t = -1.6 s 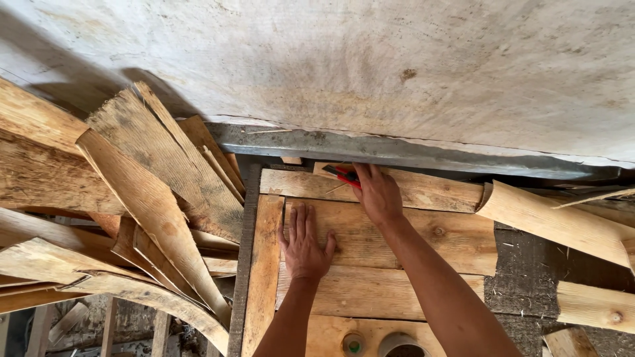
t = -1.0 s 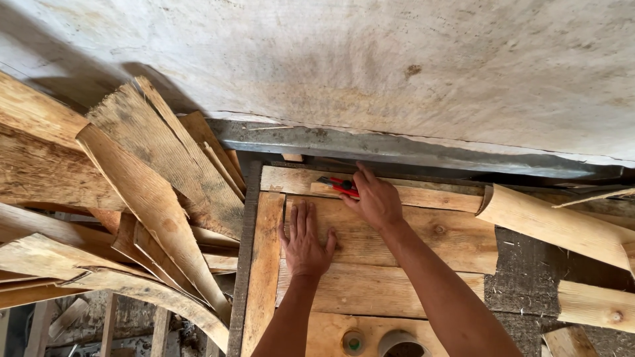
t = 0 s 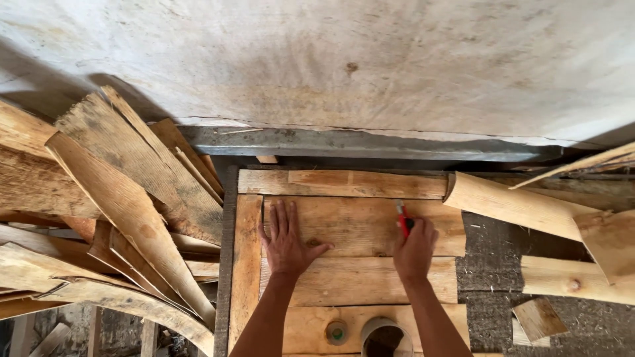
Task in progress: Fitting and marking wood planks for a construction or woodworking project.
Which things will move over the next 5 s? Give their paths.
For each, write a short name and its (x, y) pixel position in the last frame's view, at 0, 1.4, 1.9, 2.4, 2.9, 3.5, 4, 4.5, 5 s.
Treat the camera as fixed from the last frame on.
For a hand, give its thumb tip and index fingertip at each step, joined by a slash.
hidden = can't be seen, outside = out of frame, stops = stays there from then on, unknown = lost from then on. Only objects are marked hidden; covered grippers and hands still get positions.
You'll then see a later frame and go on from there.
red utility knife: (404, 220) (439, 224) (436, 222) (437, 222) (390, 234) (333, 263) stops
left hand: (333, 246)/(290, 202) (323, 228)/(291, 204) (327, 230)/(294, 204) (327, 231)/(296, 204) (308, 229)/(301, 204) (304, 232)/(297, 208) (305, 234)/(297, 212) (289, 239)/(291, 216) (260, 262)/(261, 250)
right hand: (398, 227)/(409, 220) (426, 228)/(446, 231) (427, 227)/(441, 234) (426, 226)/(447, 226) (395, 244)/(402, 236) (353, 275)/(336, 255) (357, 274)/(334, 252) (359, 272)/(337, 254) (346, 269)/(338, 254)

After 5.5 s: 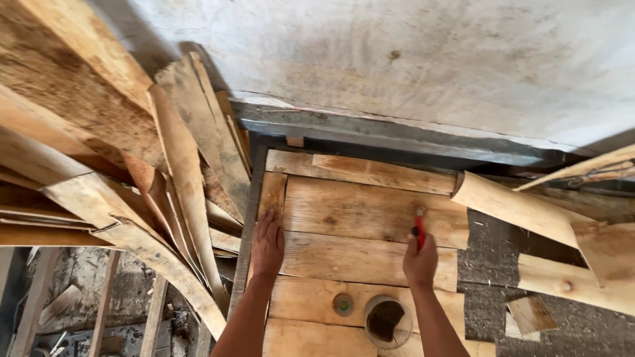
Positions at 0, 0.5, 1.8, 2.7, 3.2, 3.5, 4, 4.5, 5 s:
red utility knife: (419, 229) (482, 238) (484, 230) (471, 230) (457, 230) (445, 227) (410, 229) (397, 235) (396, 238)
left hand: (281, 228)/(280, 217) (282, 231)/(280, 220) (324, 242)/(314, 221) (347, 223)/(318, 189) (346, 225)/(319, 192) (345, 225)/(318, 192) stops
right hand: (407, 236)/(413, 237) (466, 240)/(477, 245) (469, 234)/(478, 233) (462, 236)/(474, 227) (453, 239)/(460, 226) (441, 237)/(451, 218) (410, 239)/(413, 219) (396, 245)/(400, 231) (395, 249)/(399, 244)

